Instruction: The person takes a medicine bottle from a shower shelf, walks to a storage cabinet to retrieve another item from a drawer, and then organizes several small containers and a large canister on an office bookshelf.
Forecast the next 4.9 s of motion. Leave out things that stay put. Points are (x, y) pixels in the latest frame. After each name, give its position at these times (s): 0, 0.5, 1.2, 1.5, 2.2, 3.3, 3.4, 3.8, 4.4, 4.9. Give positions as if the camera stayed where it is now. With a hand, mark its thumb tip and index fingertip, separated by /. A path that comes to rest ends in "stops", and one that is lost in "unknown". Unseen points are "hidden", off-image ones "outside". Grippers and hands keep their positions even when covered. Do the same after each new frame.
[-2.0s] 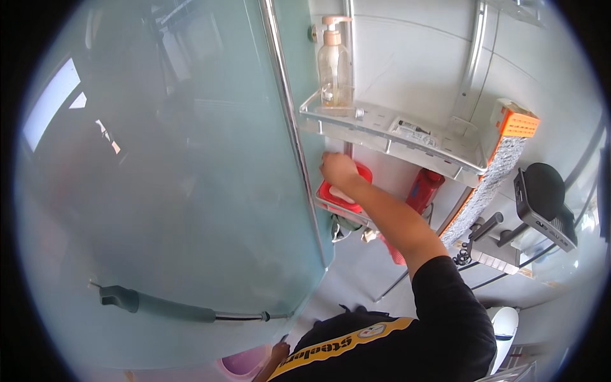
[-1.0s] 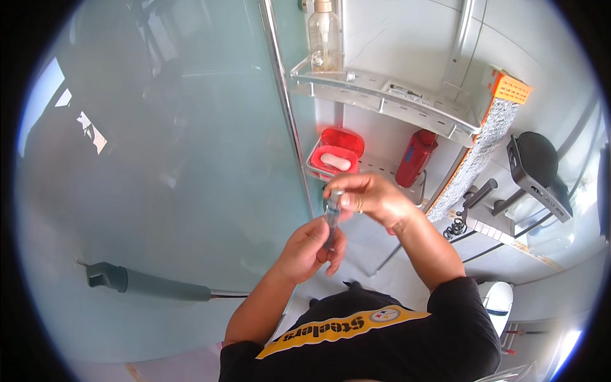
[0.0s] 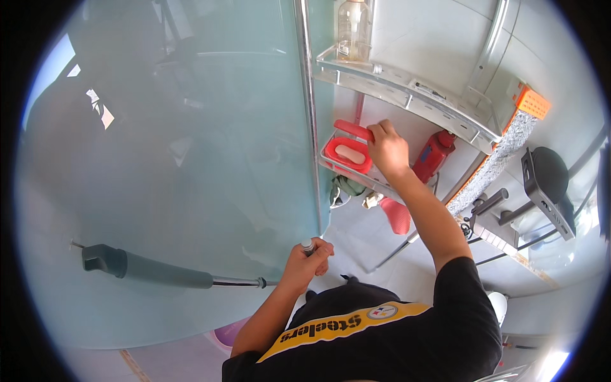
small clear bluish bottle with silver cap: (308, 249) (299, 227) (311, 235) (308, 244) (316, 234) (324, 247) (322, 249) (308, 254) (306, 255) (311, 256)
red soap box lid: (354, 130) (335, 225) (348, 149) (341, 153) (342, 149) (350, 149) (350, 149) (350, 149) (343, 146) (349, 150)
tall red bottle: (432, 158) (432, 158) (432, 158) (432, 158) (432, 158) (418, 151) (417, 153) stops
left hand: (328, 247)/(329, 251) (319, 224)/(309, 206) (334, 230)/(329, 212) (330, 241)/(329, 225) (335, 232)/(337, 219) (342, 246)/(348, 234) (342, 247)/(347, 235) (328, 252)/(332, 239) (325, 253)/(329, 243) (332, 256)/(335, 245)
right hand: (370, 140)/(370, 133) (340, 246)/(343, 222) (358, 168)/(362, 138) (351, 170)/(354, 142) (346, 165)/(348, 138) (409, 147)/(437, 134) (409, 149)/(438, 136) (375, 180)/(389, 156) (348, 161)/(359, 139) (467, 90)/(467, 63)

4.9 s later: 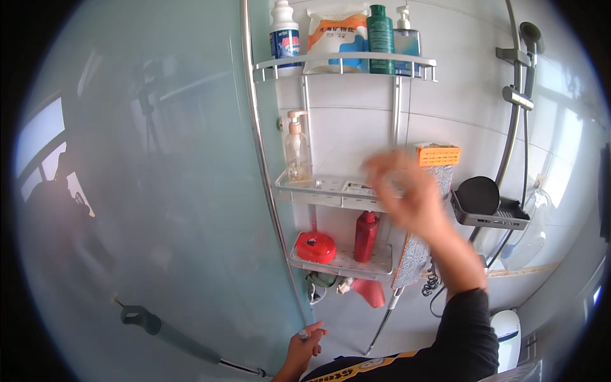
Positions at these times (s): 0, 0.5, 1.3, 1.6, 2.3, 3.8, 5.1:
small clear bluish bottle with silver cap: (305, 336) hidden hidden (320, 328) (312, 338) (312, 341) (320, 152)
dark green bottle: (381, 40) (381, 36) outside (347, 58) (337, 154) stops
slim clear vial with silver cap: (308, 182) (308, 182) (308, 182) (308, 182) (308, 182) (354, 148) (349, 163)
left hand: (322, 332)/(324, 324) (337, 318)/(339, 310) (335, 318)/(337, 311) (331, 323)/(334, 317) (328, 334)/(328, 324) (328, 338)/(330, 330) (338, 154)/(329, 144)
right hand: (373, 182)/(369, 166) (375, 36)/(402, 25) outside (348, 72)/(366, 43) (336, 158)/(352, 140) (353, 138)/(357, 135) (343, 160)/(355, 165)

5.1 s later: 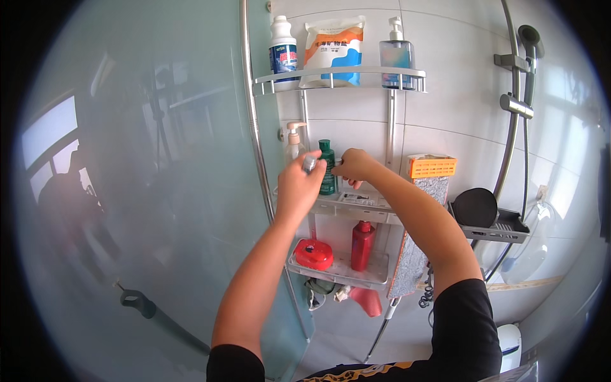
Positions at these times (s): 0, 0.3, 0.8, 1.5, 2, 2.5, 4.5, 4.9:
small clear bluish bottle with silver cap: (309, 165) (321, 157) (321, 161) (341, 176) (342, 168) (332, 163) (324, 374) outside
white printed sachet: (357, 199) (357, 199) (357, 199) (358, 199) (363, 181) (356, 163) (355, 182) (355, 182)
left hand: (326, 167)/(319, 158) (332, 164)/(313, 150) (325, 168)/(308, 152) (343, 187)/(333, 182) (348, 179)/(341, 173) (342, 171)/(331, 170) (337, 372)/(336, 366) outside
right hand: (335, 173)/(346, 177) (334, 173)/(345, 180) (335, 179)/(345, 185) (355, 209)/(371, 198) (356, 175)/(362, 171) (365, 151)/(369, 149) outside/(332, 381) outside

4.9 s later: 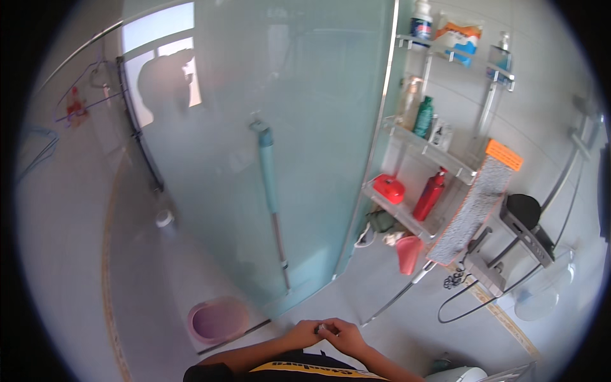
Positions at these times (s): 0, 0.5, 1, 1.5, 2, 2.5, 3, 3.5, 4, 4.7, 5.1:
small clear bluish bottle with silver cap: (321, 329) (231, 337) (158, 323) (140, 273) (139, 223) (152, 180) (158, 152) (163, 146) (160, 139) (166, 136) (165, 129)
left hand: (326, 334)/(329, 325) (237, 340)/(237, 327) (166, 327)/(162, 313) (146, 283)/(147, 283) (147, 228)/(149, 229) (154, 186)/(157, 185) (160, 157)/(160, 159) (163, 146)/(164, 149) (160, 139)/(162, 141) (166, 135)/(167, 137) (166, 127)/(167, 131)
right hand: (320, 331)/(322, 323) (227, 340)/(230, 332) (152, 323)/(156, 318) (134, 266)/(138, 266) (136, 216)/(139, 216) (147, 175)/(151, 176) (156, 150)/(159, 151) (188, 177)/(195, 182) (186, 167)/(192, 170) (193, 161)/(197, 165) (187, 155)/(190, 159)

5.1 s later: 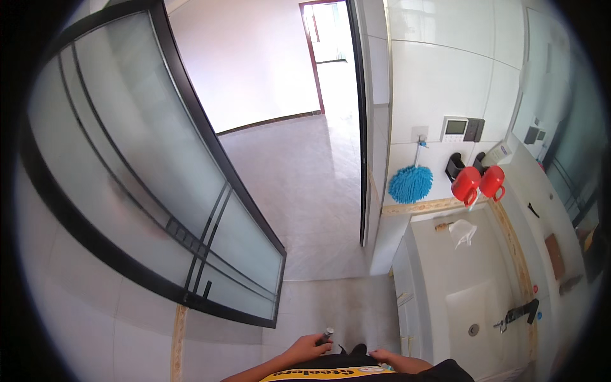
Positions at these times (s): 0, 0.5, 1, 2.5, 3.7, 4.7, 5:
small clear bluish bottle with silver cap: (325, 337) (308, 250) (306, 176) (392, 93) (457, 85) (485, 81) (490, 75)
left hand: (331, 346)/(330, 343) (312, 254)/(314, 256) (309, 177)/(307, 182) (392, 92)/(391, 96) (459, 85)/(457, 87) (488, 81)/(490, 83) (492, 74)/(494, 77)
right hand: (366, 353)/(370, 359) (362, 293)/(369, 302) (349, 231)/(353, 236) (406, 147)/(405, 149) (458, 151)/(458, 153) (484, 84)/(484, 82) (488, 80)/(487, 81)

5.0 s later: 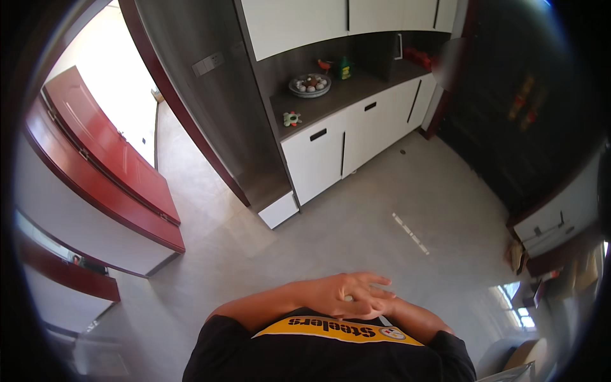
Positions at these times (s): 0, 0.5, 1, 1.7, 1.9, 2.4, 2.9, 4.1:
small clear bluish bottle with silver cap: (348, 298) (362, 183) (388, 116) (381, 93) (382, 92) (405, 99) (410, 92) (386, 82)
green jug with yellow label: (345, 69) (345, 69) (345, 69) (345, 69) (345, 69) (341, 73) (362, 67) (380, 74)
left hand: (369, 313)/(384, 306) (373, 181)/(391, 170) (403, 108)/(406, 110) (394, 85)/(397, 89) (392, 85)/(398, 91) (338, 71)/(329, 61) (355, 65)/(346, 58) (400, 99)/(391, 92)
right hand: (335, 307)/(329, 302) (351, 193)/(344, 183) (386, 130)/(376, 120) (378, 103)/(375, 101) (377, 98)/(377, 101) (398, 96)/(402, 104) (403, 92)/(403, 96) (381, 80)/(382, 83)

